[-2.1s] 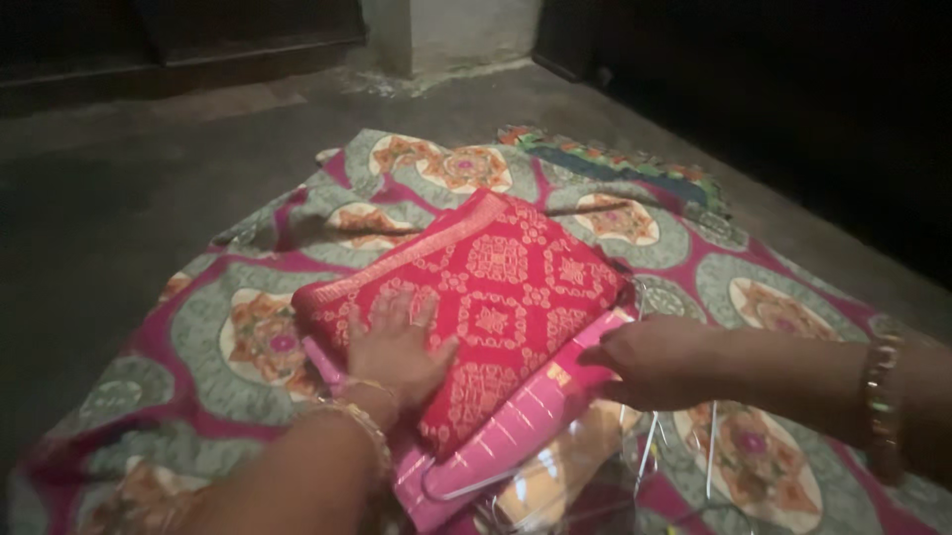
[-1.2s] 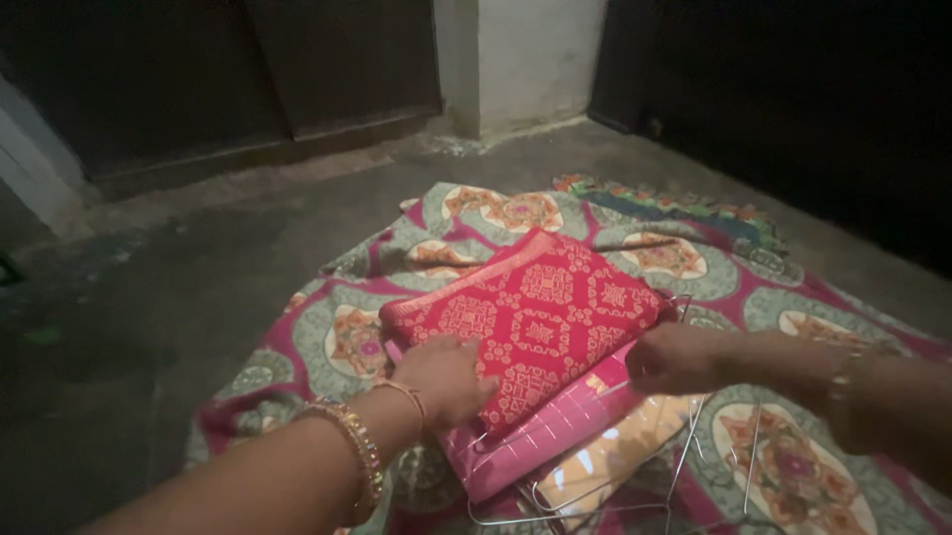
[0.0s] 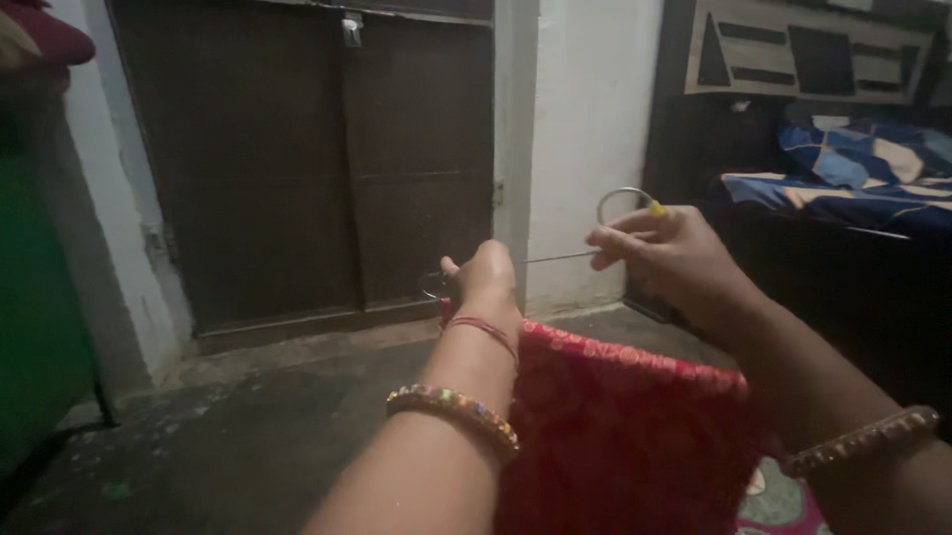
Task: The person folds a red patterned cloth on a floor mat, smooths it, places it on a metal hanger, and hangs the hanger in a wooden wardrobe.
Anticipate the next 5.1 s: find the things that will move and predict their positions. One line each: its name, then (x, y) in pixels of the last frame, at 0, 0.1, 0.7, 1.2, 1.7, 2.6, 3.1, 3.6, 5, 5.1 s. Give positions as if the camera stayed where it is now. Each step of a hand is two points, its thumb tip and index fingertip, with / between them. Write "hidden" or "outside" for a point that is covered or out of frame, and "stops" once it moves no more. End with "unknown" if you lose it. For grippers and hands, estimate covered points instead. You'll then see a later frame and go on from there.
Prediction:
red patterned cloth: (617, 438) (622, 449) (502, 445) (440, 444) (571, 534) outside outside stops
metal hanger with yellow tip: (613, 282) (613, 285) (515, 334) (464, 319) (677, 470) outside outside stops
left hand: (495, 258)/(446, 265) (505, 261)/(452, 272) (443, 284)/(442, 296) (455, 297)/(475, 308) (562, 441)/(541, 452) outside/(587, 522) outside outside/(516, 515) outside outside
right hand: (603, 236)/(598, 247) (602, 225)/(592, 242) (495, 267)/(492, 274) (456, 248)/(446, 224) (653, 412)/(643, 398) outside/(751, 522) outside/(621, 534) outside/(617, 534) outside/(597, 522) outside/(598, 530)

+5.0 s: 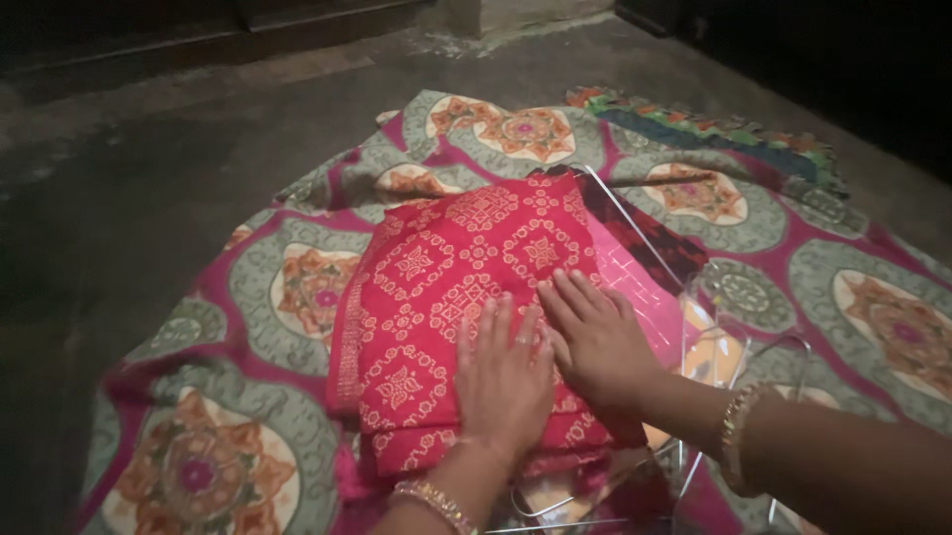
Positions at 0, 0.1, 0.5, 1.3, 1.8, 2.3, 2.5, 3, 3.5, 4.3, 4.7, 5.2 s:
left hand: (550, 337)/(529, 298) (533, 351)/(516, 301) (450, 328)/(425, 276) (551, 349)/(529, 298) (549, 348)/(528, 294) (545, 356)/(522, 302) (543, 360)/(525, 301) (476, 339)/(458, 293) (578, 314)/(560, 266) (462, 309)/(428, 251) (545, 351)/(515, 302) (549, 349)/(519, 298)
right hand: (549, 330)/(544, 277) (547, 339)/(545, 286) (543, 336)/(540, 284) (551, 327)/(539, 281) (530, 236)/(535, 199) (529, 286)/(536, 237) (536, 312)/(535, 273) (535, 316)/(530, 276) (562, 325)/(572, 274) (565, 320)/(576, 271) (535, 320)/(525, 274) (523, 215)/(535, 187)

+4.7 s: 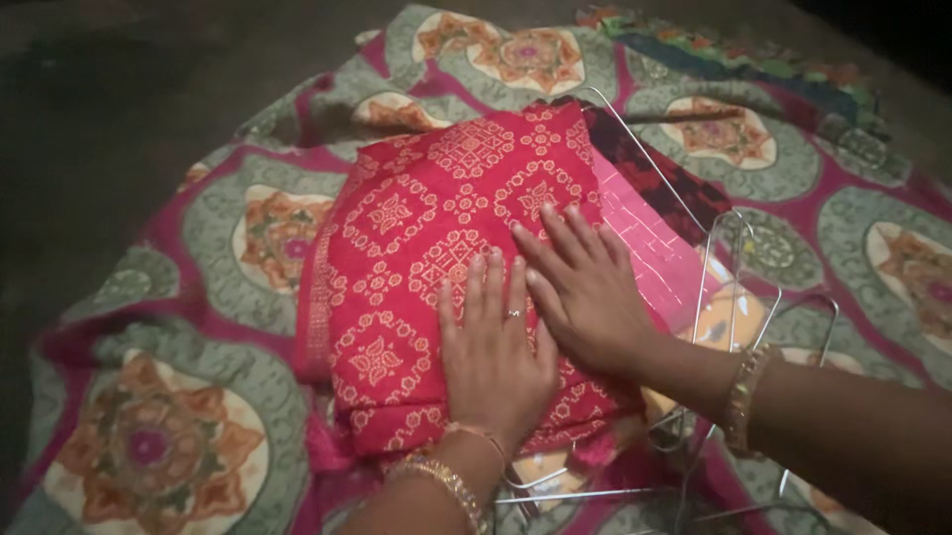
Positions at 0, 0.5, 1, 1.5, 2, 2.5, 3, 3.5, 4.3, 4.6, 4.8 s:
left hand: (544, 320)/(511, 261) (549, 317)/(516, 257) (547, 318)/(514, 258) (542, 325)/(514, 262) (376, 297)/(342, 247) (438, 270)/(403, 222) (447, 258)/(421, 192) (475, 282)/(441, 223) (469, 287)/(432, 233) (468, 291)/(433, 232) (438, 267)/(392, 222)
right hand: (533, 283)/(524, 229) (523, 158)/(539, 125) (555, 168)/(605, 117) (526, 256)/(540, 201) (521, 261)/(534, 208) (520, 258)/(531, 206) (522, 260)/(534, 207) (523, 260)/(538, 207) (493, 329)/(489, 252) (517, 265)/(536, 208) (517, 262)/(534, 204)

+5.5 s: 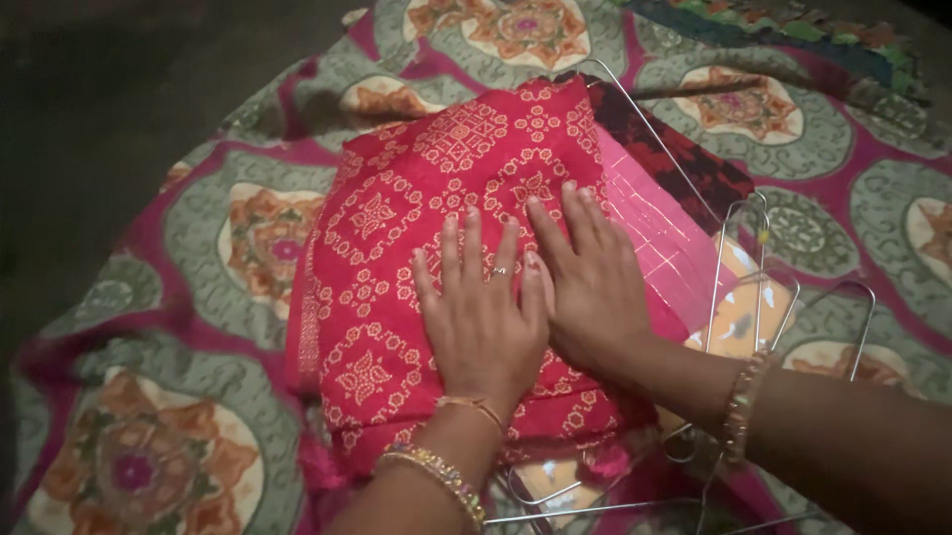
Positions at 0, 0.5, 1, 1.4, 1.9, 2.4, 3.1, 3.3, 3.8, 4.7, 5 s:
left hand: (533, 265)/(505, 219) (534, 273)/(507, 215) (531, 273)/(507, 215) (532, 273)/(505, 217) (532, 276)/(507, 218) (529, 272)/(505, 215) (531, 271)/(506, 216) (527, 268)/(507, 218) (452, 256)/(406, 215) (570, 195)/(558, 146) (502, 156)/(465, 127)
right hand: (532, 260)/(536, 198) (531, 147)/(537, 108) (542, 129)/(562, 90) (522, 193)/(551, 136) (550, 124)/(599, 98) (522, 215)/(544, 154) (544, 216)/(586, 153) (536, 247)/(565, 186) (526, 245)/(558, 180) (529, 256)/(561, 183) (527, 241)/(551, 180)

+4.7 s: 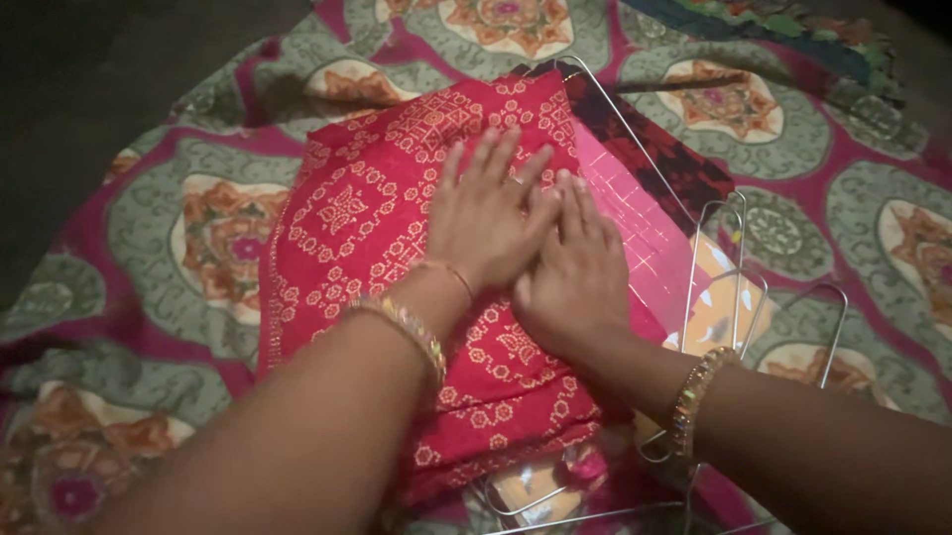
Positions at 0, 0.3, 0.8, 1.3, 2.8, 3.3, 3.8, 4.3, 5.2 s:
left hand: (552, 197)/(539, 143) (480, 154)/(441, 121) (377, 162)/(346, 153) (323, 212)/(280, 186) (449, 117)/(412, 130) (365, 145)/(344, 145) (503, 244)/(478, 188) (506, 249)/(484, 186) (557, 342)/(557, 273)
right hand: (508, 259)/(541, 183) (506, 245)/(532, 181) (505, 245)/(528, 179) (504, 244)/(526, 179) (503, 240)/(519, 178) (501, 241)/(517, 177) (506, 249)/(518, 178) (516, 307)/(536, 236) outside/(567, 444)

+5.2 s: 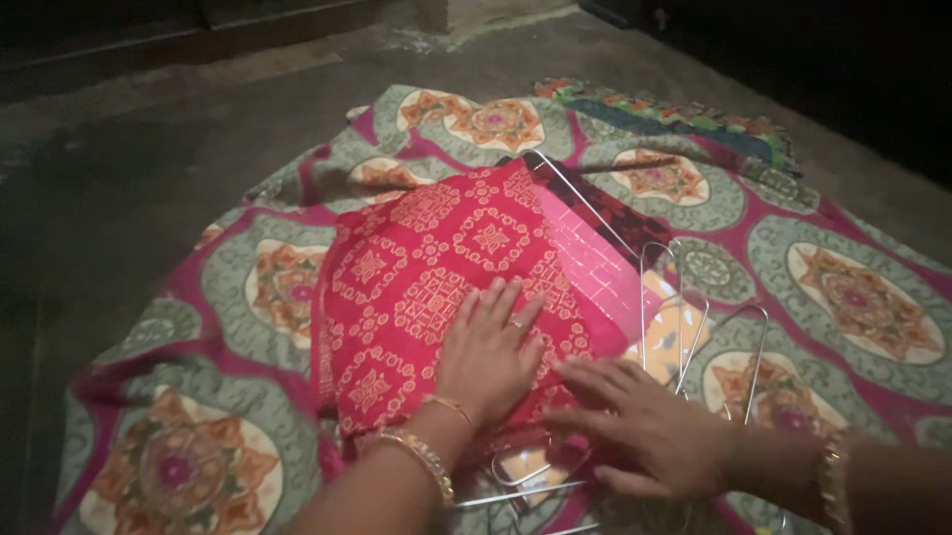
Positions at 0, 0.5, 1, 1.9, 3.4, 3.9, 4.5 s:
left hand: (540, 339)/(537, 291) (551, 317)/(546, 280) (482, 299)/(453, 257) (497, 308)/(470, 263) (457, 320)/(422, 270) (581, 371)/(530, 302) (572, 361)/(527, 294)
right hand: (597, 473)/(550, 403) (565, 366)/(564, 327) (586, 401)/(584, 363) (599, 365)/(598, 329) (577, 359)/(570, 341) (521, 311)/(531, 261) (507, 183)/(514, 167)

